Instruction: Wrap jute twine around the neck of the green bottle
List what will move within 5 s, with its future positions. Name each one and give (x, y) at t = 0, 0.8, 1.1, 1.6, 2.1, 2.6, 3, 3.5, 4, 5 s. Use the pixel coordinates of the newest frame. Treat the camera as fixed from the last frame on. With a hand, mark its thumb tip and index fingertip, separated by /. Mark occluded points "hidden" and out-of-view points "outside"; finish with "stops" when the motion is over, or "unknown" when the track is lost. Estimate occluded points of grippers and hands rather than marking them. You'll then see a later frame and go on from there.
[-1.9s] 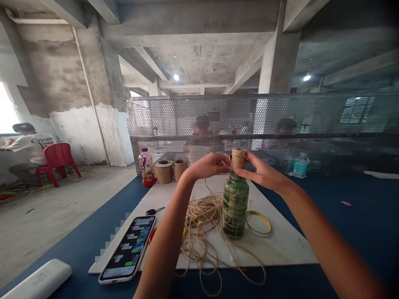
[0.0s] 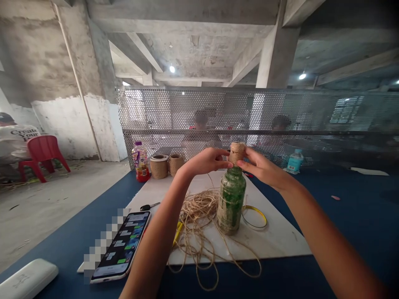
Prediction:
right hand: (237, 161)/(230, 145) (233, 161)/(231, 151) (231, 161)/(230, 153) (229, 162)/(233, 155) (235, 162)/(232, 145) (238, 160)/(231, 147) (233, 163)/(232, 150) (231, 164)/(234, 149) (236, 160)/(231, 149) (239, 159)/(231, 146)

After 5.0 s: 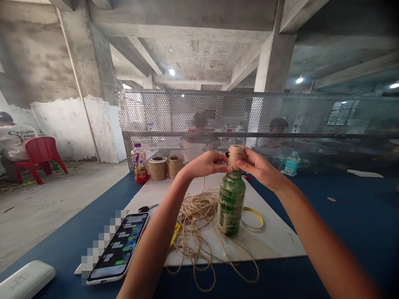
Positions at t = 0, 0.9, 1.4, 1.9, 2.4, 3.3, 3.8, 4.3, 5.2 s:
right hand: (236, 161)/(228, 148) (232, 167)/(229, 149) (233, 164)/(230, 151) (229, 167)/(229, 150) (229, 166)/(230, 151) (234, 165)/(228, 149) (235, 169)/(228, 154) (234, 167)/(229, 157) (237, 171)/(229, 151)

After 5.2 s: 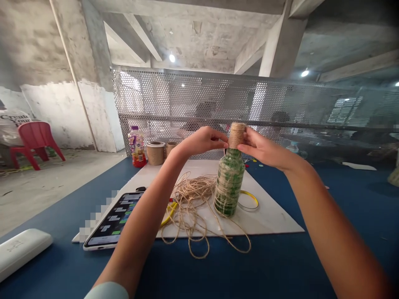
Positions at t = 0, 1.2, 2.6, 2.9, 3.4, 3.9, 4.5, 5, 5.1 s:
left hand: (228, 146)/(230, 147) (228, 146)/(226, 151) (232, 147)/(229, 151) (233, 148)/(228, 152) (235, 148)/(229, 150) (239, 148)/(234, 157) (238, 149)/(227, 159) stops
right hand: (235, 146)/(228, 128) (236, 146)/(237, 122) (237, 149)/(239, 121) (238, 148)/(238, 123) (241, 147)/(237, 123) (243, 147)/(238, 124) (241, 148)/(237, 132) (239, 149)/(234, 139) (239, 149)/(234, 139)

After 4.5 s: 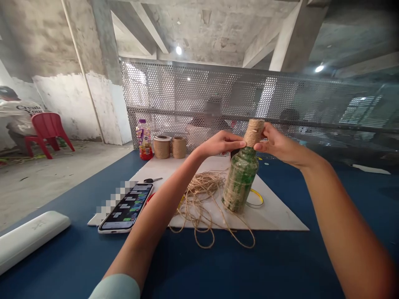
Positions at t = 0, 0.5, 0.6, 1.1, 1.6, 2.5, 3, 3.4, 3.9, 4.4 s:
scissors with red and yellow handles: (181, 199) (181, 199) (181, 199) (181, 199) (181, 199) (181, 199) (181, 199) (181, 199) (181, 199) (172, 204)
left hand: (249, 145)/(236, 154) (249, 145)/(239, 154) (249, 145)/(238, 153) (249, 144)/(231, 151) (247, 144)/(235, 152) (233, 136)/(227, 147) (241, 172)/(241, 167) (228, 155)/(224, 163) (188, 183)/(184, 181) (182, 199)/(177, 195)
right hand: (252, 144)/(248, 128) (250, 145)/(244, 135) (250, 145)/(244, 135) (251, 145)/(244, 135) (250, 144)/(242, 132) (253, 144)/(246, 132) (244, 144)/(243, 141) (243, 145)/(241, 141) (246, 146)/(240, 137) (242, 143)/(240, 138)

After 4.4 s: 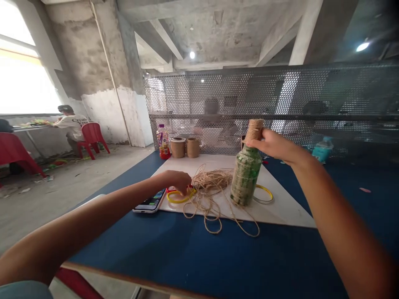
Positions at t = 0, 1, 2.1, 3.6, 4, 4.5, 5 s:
scissors with red and yellow handles: (184, 192) (182, 152) (221, 180) (221, 173) (221, 173) (221, 173) (208, 165)
left hand: (193, 191)/(189, 187) (181, 154)/(178, 152) (223, 194)/(222, 202) (217, 180)/(212, 180) (219, 177)/(211, 178) (218, 178)/(211, 178) (207, 167)/(197, 171)

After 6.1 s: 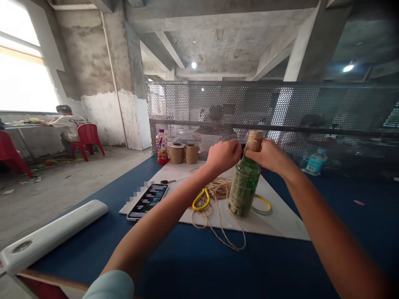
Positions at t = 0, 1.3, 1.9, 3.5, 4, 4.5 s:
left hand: (239, 148)/(238, 154) (246, 153)/(242, 153) (248, 152)/(249, 151) (203, 163)/(201, 160) (181, 148)/(179, 144) unknown
right hand: (245, 152)/(253, 154) (254, 149)/(250, 148) (254, 152)/(250, 145) (253, 147)/(244, 145) (266, 138)/(253, 143) (266, 136)/(254, 145)

